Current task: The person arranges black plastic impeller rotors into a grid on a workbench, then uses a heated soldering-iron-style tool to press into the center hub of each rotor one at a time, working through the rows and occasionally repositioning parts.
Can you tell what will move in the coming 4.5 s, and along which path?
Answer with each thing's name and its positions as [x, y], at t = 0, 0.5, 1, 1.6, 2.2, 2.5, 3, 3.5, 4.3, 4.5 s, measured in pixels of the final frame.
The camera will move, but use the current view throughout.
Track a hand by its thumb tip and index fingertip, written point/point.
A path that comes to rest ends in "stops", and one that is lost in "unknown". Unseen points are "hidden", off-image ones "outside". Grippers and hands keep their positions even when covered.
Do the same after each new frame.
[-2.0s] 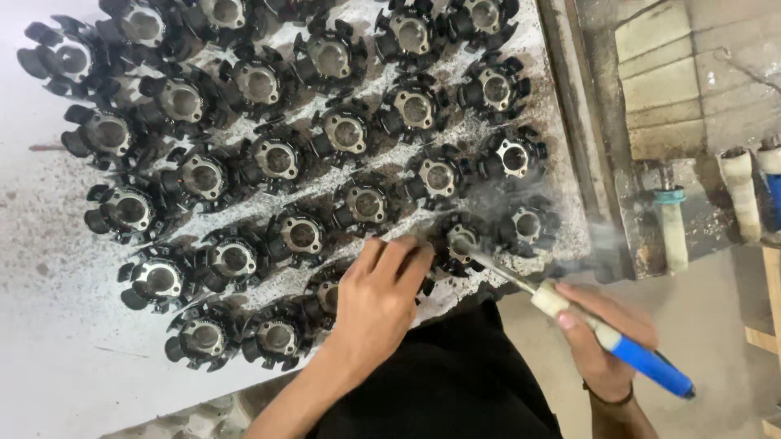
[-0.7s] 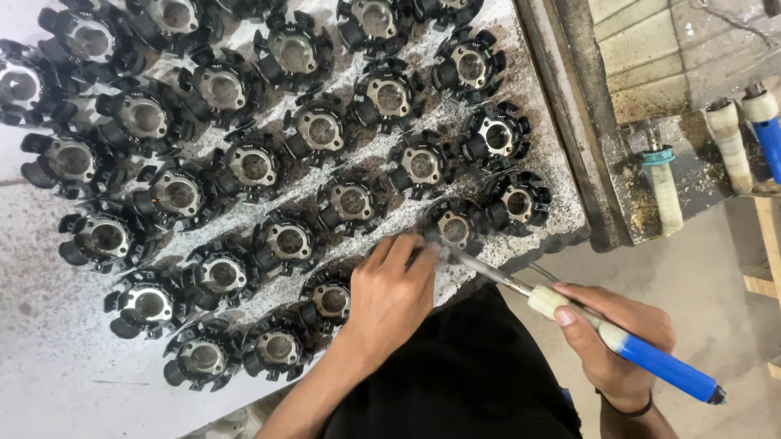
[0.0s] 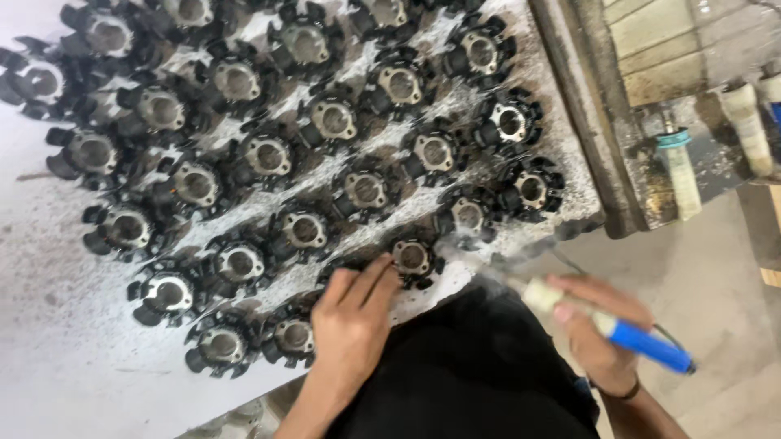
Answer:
blue and cream soldering iron: [574, 311] [562, 342] [557, 347] [531, 256] [519, 218] [492, 169] [474, 162] [464, 79] [445, 32] [425, 8]
thin solder wire: hidden hidden hidden hidden hidden hidden hidden [175, 327] [295, 311] [284, 298]
left hand: [378, 292]/[387, 269] [386, 304]/[395, 276] [400, 306]/[406, 278] [350, 251]/[356, 220] [348, 264]/[356, 225] [313, 175]/[319, 131] [343, 178]/[345, 156] [217, 42]/[216, 20] [318, 103]/[323, 84] [309, 84]/[309, 68]
right hand: [561, 306]/[554, 278] [541, 334]/[541, 305] [523, 337]/[520, 304] [514, 254]/[518, 228] [476, 214]/[473, 178] [482, 170]/[480, 150] [441, 158]/[445, 126] [451, 75]/[452, 52] [397, 40]/[396, 10] [395, 26]/outside

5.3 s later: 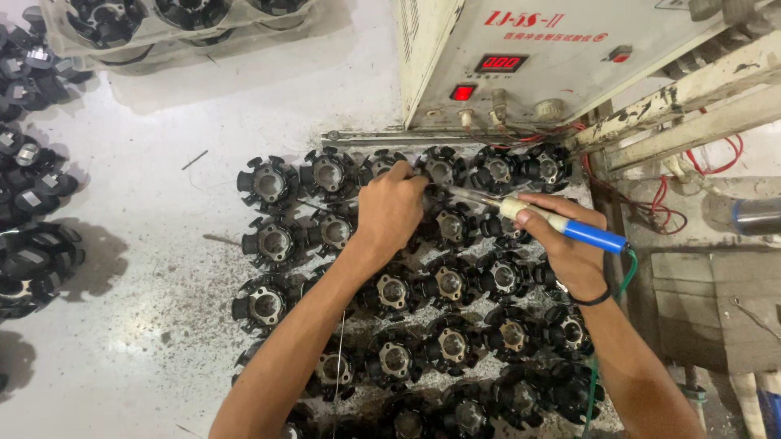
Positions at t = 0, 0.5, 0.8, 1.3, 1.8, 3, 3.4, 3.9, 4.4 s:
blue and cream soldering iron: [537, 217] [530, 178] [540, 167] [475, 194] [461, 171] [477, 246] [490, 227] [491, 326] [472, 307]
thin solder wire: [340, 354] [347, 343] [342, 330] [319, 350] [323, 354] [314, 400] [313, 388] outside outside
left hand: [412, 193]/[422, 184] [421, 184]/[428, 181] [397, 165]/[398, 165] [359, 187]/[366, 176] [365, 178]/[374, 170] [372, 228]/[382, 222] [361, 232]/[368, 222] [361, 287]/[371, 277] [375, 291]/[384, 278]
right hand: [521, 215]/[520, 196] [505, 177]/[503, 170] [525, 164]/[518, 151] [466, 194]/[462, 176] [441, 169]/[442, 164] [456, 240]/[458, 227] [475, 223]/[470, 212] [476, 320]/[474, 297] [440, 303]/[446, 290]

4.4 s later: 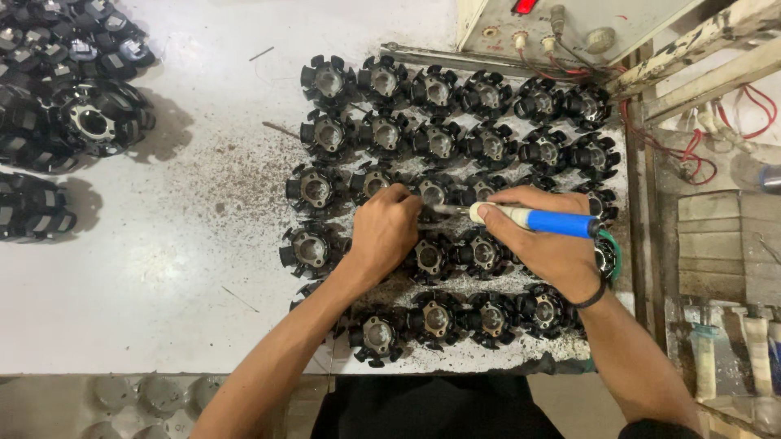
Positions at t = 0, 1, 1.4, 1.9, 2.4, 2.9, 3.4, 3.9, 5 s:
blue and cream soldering iron: [510, 216] [525, 332] [524, 338] [523, 321] [539, 424] [519, 427] [535, 379] [493, 416] [492, 323]
thin solder wire: [331, 345] hidden hidden hidden hidden [333, 371] hidden hidden [269, 350]
left hand: [409, 214]/[419, 204] [391, 280]/[405, 262] [400, 286]/[414, 271] [396, 277]/[405, 262] [389, 354]/[412, 327] [403, 364]/[421, 335] [344, 360]/[357, 343] [350, 378]/[360, 353] [340, 290]/[353, 262]
right hand: [480, 210]/[486, 201] [513, 325]/[518, 302] [503, 327]/[510, 303] [500, 316]/[506, 290] [524, 416]/[527, 391] [498, 408]/[509, 386] [529, 379]/[527, 349] [481, 416]/[476, 381] [487, 325]/[485, 298]

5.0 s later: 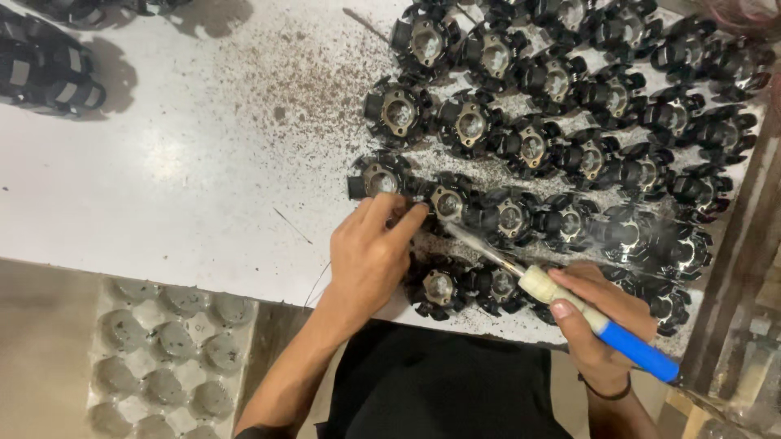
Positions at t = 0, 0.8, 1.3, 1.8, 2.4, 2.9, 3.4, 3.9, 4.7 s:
blue and cream soldering iron: [564, 301] [569, 295] [570, 287] [561, 281] [574, 215] [587, 185] [626, 167] [597, 140] [645, 94]
thin solder wire: [317, 284] [324, 289] [325, 288] [327, 285] [312, 299] [313, 293] [313, 284] [343, 281] hidden
left hand: [399, 233]/[423, 205] [418, 244]/[430, 220] [418, 241]/[430, 221] [414, 237]/[431, 217] [419, 145]/[438, 130] [431, 156]/[446, 138] [423, 94]/[447, 97] [444, 86]/[457, 78] [456, 55]/[485, 39]
right hand: [558, 302]/[562, 273] [558, 293]/[563, 264] [562, 282]/[566, 256] [532, 280]/[537, 244] [578, 216]/[580, 188] [582, 166]/[585, 163] [656, 140]/[626, 154] [598, 138]/[606, 118] [662, 73]/[642, 86]

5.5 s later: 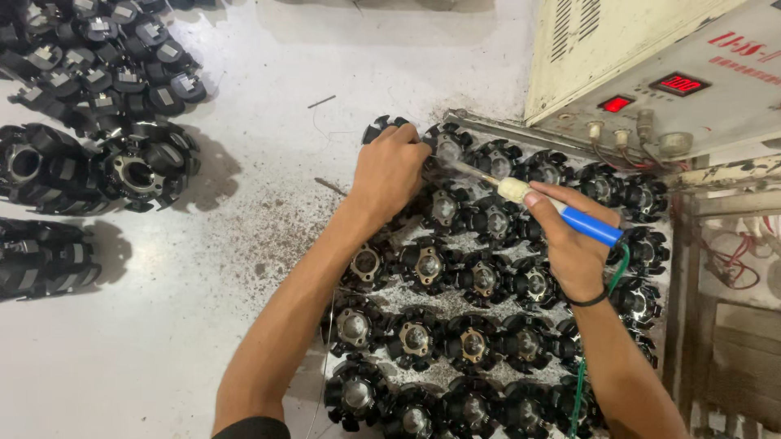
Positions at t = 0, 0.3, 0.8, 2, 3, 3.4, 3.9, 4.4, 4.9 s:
blue and cream soldering iron: [537, 202] [539, 198] [539, 188] [487, 171] [480, 147] [506, 159] [482, 237] [481, 242] [475, 214]
thin solder wire: [331, 335] [333, 341] [336, 339] [306, 367] [319, 356] [306, 365] [302, 391] [307, 392] [308, 383]
left hand: [410, 164]/[423, 155] [415, 164]/[422, 158] [418, 165]/[425, 159] [360, 139]/[364, 131] [372, 140]/[377, 136] [352, 149]/[360, 146] [355, 207]/[364, 196] [360, 220]/[371, 204] [374, 200]/[378, 192]
right hand: [533, 196]/[537, 184] [536, 193]/[541, 181] [537, 181]/[540, 174] [489, 174]/[487, 156] [482, 128]/[482, 150] [516, 142]/[507, 149] [488, 239]/[487, 221] [475, 236]/[479, 222] [470, 200]/[475, 208]

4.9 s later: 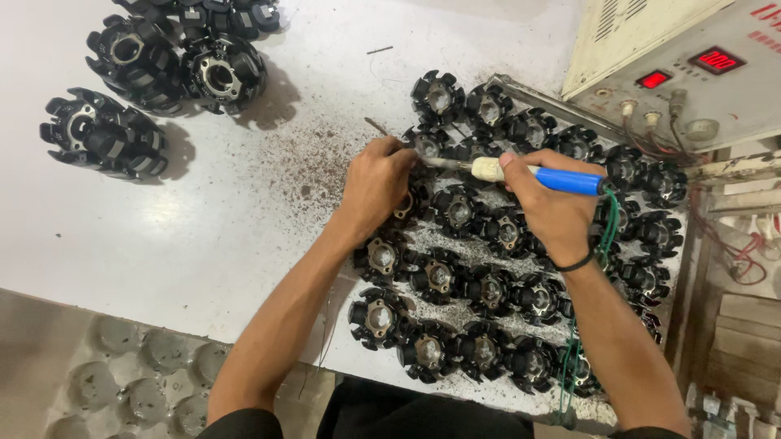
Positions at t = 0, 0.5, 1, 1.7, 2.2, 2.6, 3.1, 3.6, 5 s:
blue and cream soldering iron: [510, 172] [494, 254] [504, 260] [493, 245] [486, 318] [489, 321] [476, 315] [501, 362] [467, 382]
left hand: [411, 158]/[416, 151] [369, 223]/[385, 205] [386, 226]/[392, 211] [390, 224]/[395, 210] [349, 281]/[362, 262] [363, 289]/[370, 273] [369, 281]/[374, 267] [346, 335]/[357, 321] [347, 343]/[351, 332]
right hand: [508, 157]/[510, 168] [502, 256]/[502, 239] [510, 258]/[510, 242] [492, 243]/[495, 229] [497, 325]/[499, 305] [494, 324]/[496, 305] [470, 310]/[474, 289] [505, 358]/[504, 336] [465, 386]/[466, 360]

